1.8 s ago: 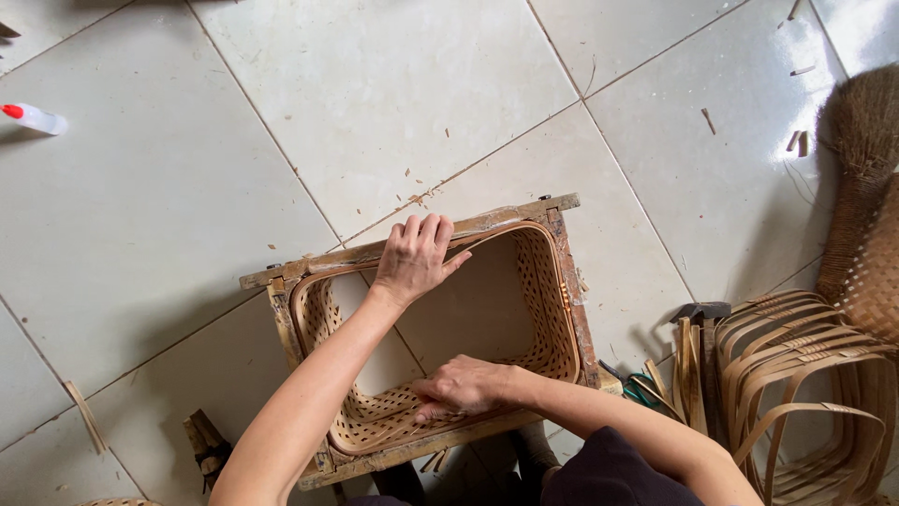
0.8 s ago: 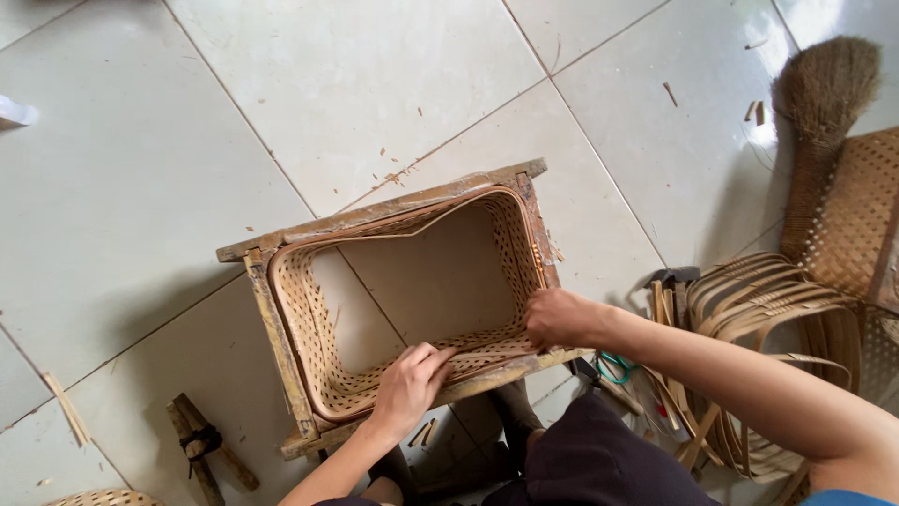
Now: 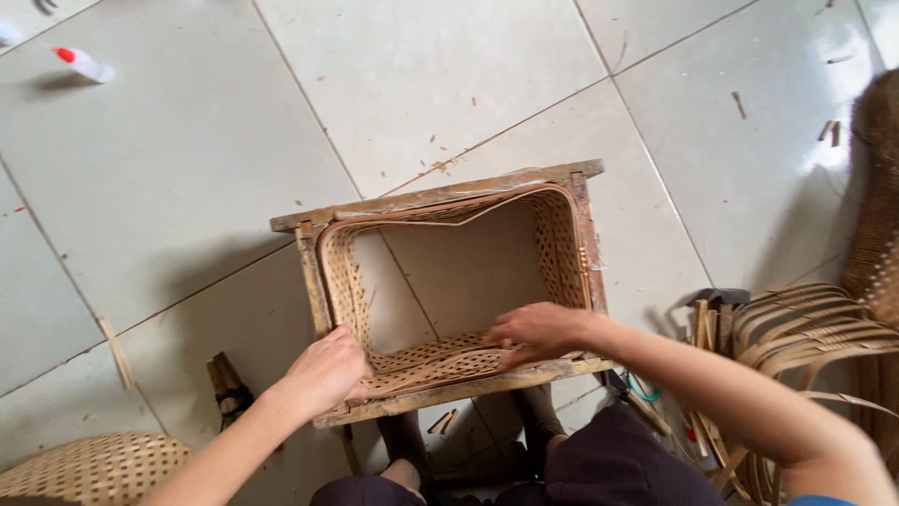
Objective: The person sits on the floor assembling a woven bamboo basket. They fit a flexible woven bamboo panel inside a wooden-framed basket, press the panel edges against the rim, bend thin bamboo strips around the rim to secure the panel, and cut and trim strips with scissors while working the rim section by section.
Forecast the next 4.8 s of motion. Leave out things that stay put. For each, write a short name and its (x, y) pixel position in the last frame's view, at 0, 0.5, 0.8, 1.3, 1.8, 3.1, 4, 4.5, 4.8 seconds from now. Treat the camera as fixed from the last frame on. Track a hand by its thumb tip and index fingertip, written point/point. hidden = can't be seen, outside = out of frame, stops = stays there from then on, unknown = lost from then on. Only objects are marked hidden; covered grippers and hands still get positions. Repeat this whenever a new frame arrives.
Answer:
woven bamboo basket in a wooden frame: (452, 292) (456, 288) (449, 293) (449, 276) (450, 273) (438, 288) stops
thin bent bamboo rim strip: (457, 224) (456, 223) (459, 224) (459, 207) (460, 206) (453, 212) (439, 219) (441, 219) (447, 220)
left hand: (365, 390)/(370, 375) (382, 414)/(399, 371) (434, 385)/(470, 342) (470, 389)/(470, 332) (473, 382)/(470, 337) (473, 292)/(464, 260) (430, 228)/(440, 207) (424, 225)/(438, 215) (435, 226)/(445, 216)
right hand: (502, 373)/(486, 345) (453, 362)/(441, 351) (551, 345)/(545, 321) (412, 290)/(419, 283) (319, 272)/(340, 274) (519, 232)/(521, 222) (625, 355)/(621, 350) (636, 391)/(652, 371) (632, 384)/(649, 365)

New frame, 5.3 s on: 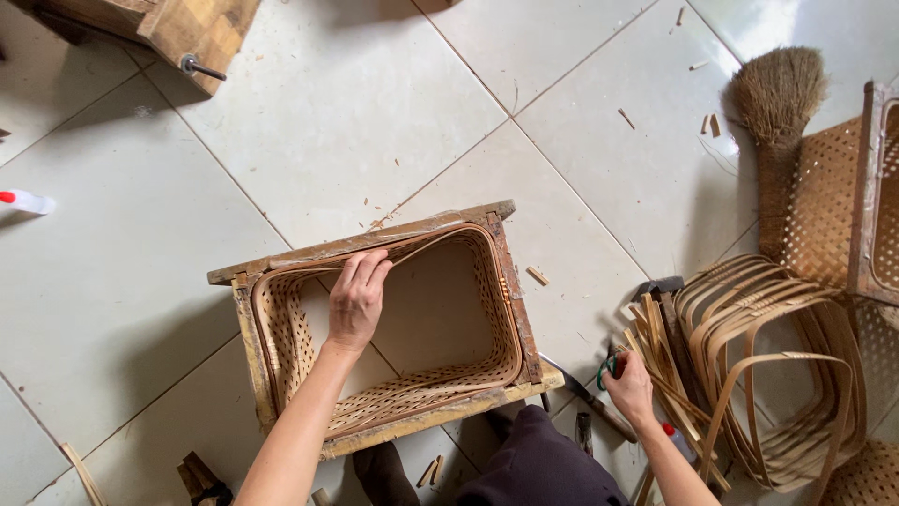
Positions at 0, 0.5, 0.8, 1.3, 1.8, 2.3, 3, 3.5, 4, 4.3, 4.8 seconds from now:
green-handled scissors: (612, 364) (484, 244) (482, 238) (470, 235) (472, 237) (459, 234) (447, 236) (444, 240) (440, 240) (439, 243) (434, 244)
right hand: (603, 368)/(615, 355) (488, 255)/(501, 227) (484, 247)/(498, 218) (468, 250)/(478, 217) (466, 247)/(477, 217) (456, 247)/(461, 218) (454, 254)/(454, 219) (451, 246)/(448, 224) (446, 247)/(442, 225) (441, 240)/(442, 229) (436, 255)/(433, 231)

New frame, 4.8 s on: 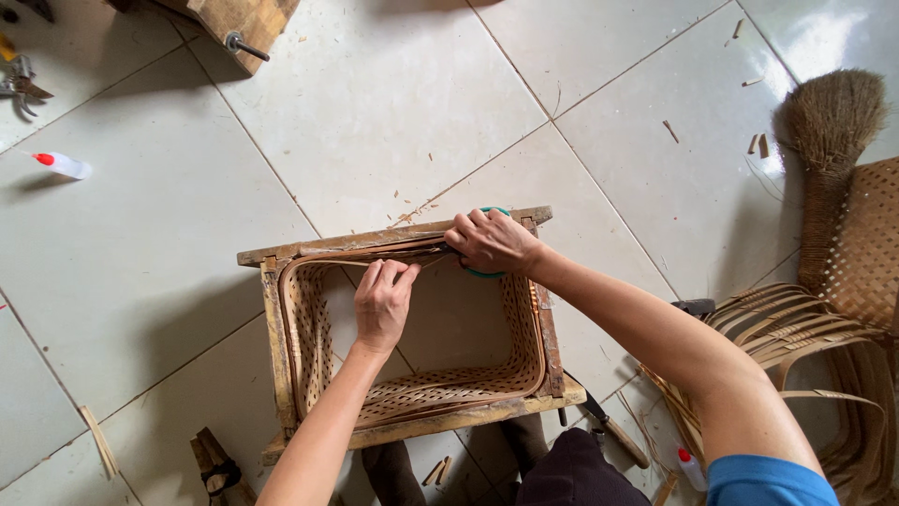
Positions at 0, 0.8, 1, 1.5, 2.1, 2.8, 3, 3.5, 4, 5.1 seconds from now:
green-handled scissors: (466, 249) (460, 253) (453, 252) (449, 250) (444, 253) (436, 256) (434, 257) (421, 256) stops
left hand: (408, 278)/(414, 265) (407, 280)/(413, 267) (408, 282)/(414, 266) (403, 286)/(413, 269) (408, 283)/(414, 268) (406, 285)/(411, 270) (404, 286)/(412, 268) (406, 284)/(412, 272) (403, 284)/(409, 274) (402, 303)/(407, 273)
right hand: (463, 258)/(463, 233) (459, 264)/(465, 226) (452, 256)/(448, 232) (451, 265)/(450, 226) (444, 270)/(445, 238) (434, 251)/(432, 236) (431, 254)/(428, 233) (418, 247)/(421, 237) (409, 248)/(409, 232) (391, 256)/(399, 242)

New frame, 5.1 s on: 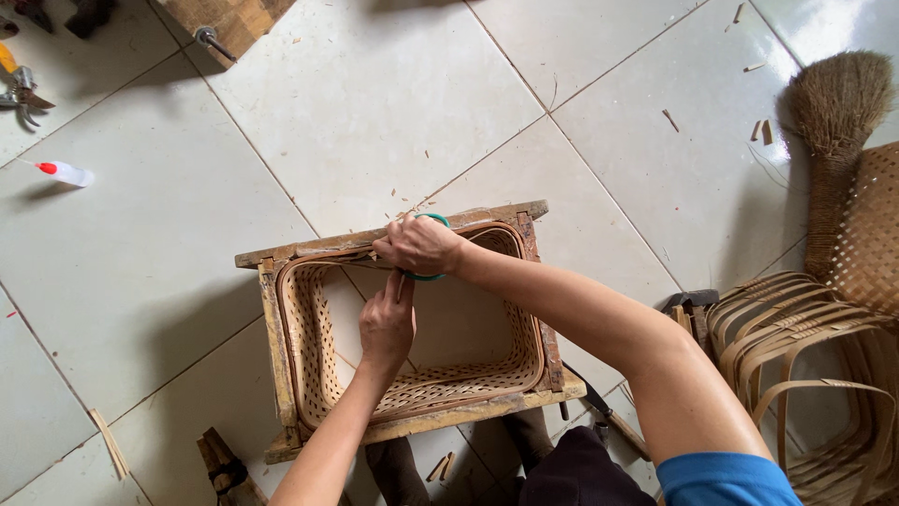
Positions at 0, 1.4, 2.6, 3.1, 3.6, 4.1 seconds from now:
woven bamboo basket in a wooden frame: (410, 326) (413, 323) (411, 322) (409, 329) (428, 315) (425, 313)
green-handled scissors: (412, 253) (589, 259) stops
thin bent bamboo rim strip: (403, 273) (408, 264) (412, 242) (413, 256) (415, 250) (405, 258)
left hand: (400, 300)/(404, 269) (440, 261)/(413, 205) (443, 254)/(411, 226) (451, 393)/(451, 384) (457, 385)/(456, 374) (344, 403)/(350, 404)
right hand: (388, 254)/(396, 239) (408, 418)/(415, 403) (409, 403)/(412, 392) (537, 372)/(549, 368) (541, 366)/(565, 354) (524, 340)/(522, 335)

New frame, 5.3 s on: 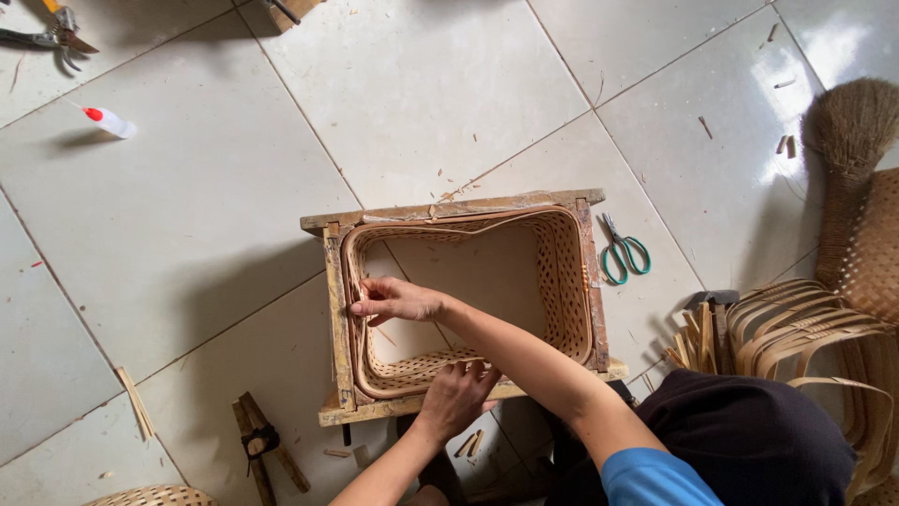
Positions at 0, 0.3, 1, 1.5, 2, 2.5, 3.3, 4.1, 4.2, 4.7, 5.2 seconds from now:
woven bamboo basket in a wooden frame: (466, 302) (463, 304) (467, 301) (467, 314) (404, 258) (440, 271) (466, 331) (455, 322) stops
thin bent bamboo rim strip: (471, 233) (472, 234) (482, 230) (502, 267) stops
flat bamboo stick: hidden hidden hidden hidden hidden hidden (744, 492) (602, 423) (578, 412) (426, 338) (518, 314)
left hand: (496, 406)/(495, 356) (498, 392)/(474, 374) (480, 237)/(493, 201) (474, 415)/(485, 366) (376, 355)/(392, 319) (435, 376)/(455, 328) (508, 391)/(502, 377) (478, 262)/(478, 250) (401, 226)/(407, 226) (351, 234)/(368, 239) (501, 273)/(513, 274)
right hand: (352, 307)/(364, 309) (337, 311)/(360, 310) (345, 332)/(330, 310) (611, 267)/(611, 263) (683, 421)/(684, 414) (688, 476)/(713, 457) (694, 477)/(699, 465) (626, 235)/(611, 212) (505, 214)/(491, 195) (351, 208)/(366, 236) (408, 152)/(417, 161)

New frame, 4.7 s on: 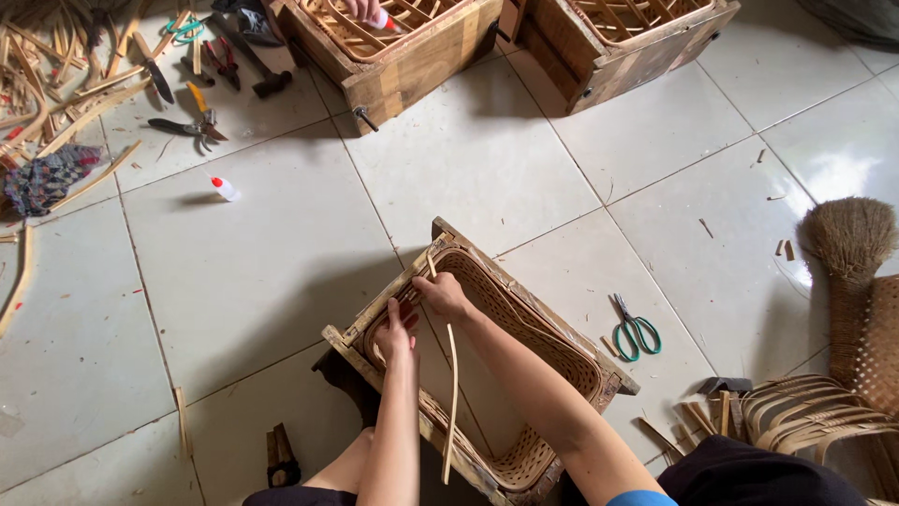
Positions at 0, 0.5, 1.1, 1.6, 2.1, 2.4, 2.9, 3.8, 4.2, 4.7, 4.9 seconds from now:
flat bamboo stick: (454, 368) (531, 350) (559, 356) (493, 336) (489, 331) (509, 333) (501, 342) stops
flat bamboo stick: hidden hidden hidden hidden hidden hidden (721, 477) (537, 342) (512, 344) (495, 341) (488, 349)
left hand: (391, 294)/(404, 301) (521, 337)/(532, 341) (563, 383)/(558, 362) (538, 373)/(537, 361) (540, 363)/(539, 365) (528, 351)/(524, 361) (482, 470)/(479, 453) (570, 431)/(563, 400) (558, 412)/(558, 408) (543, 389)/(540, 385) (531, 388)/(525, 381)
right hand: (399, 267)/(408, 292) (452, 225)/(457, 233) (474, 272)/(486, 269) (447, 299)/(445, 283) (457, 303)/(450, 285) (590, 301)/(583, 282) (719, 446)/(718, 439) (498, 300)/(505, 290) (461, 296)/(475, 296) (445, 302)/(442, 281) (433, 305)/(430, 292)

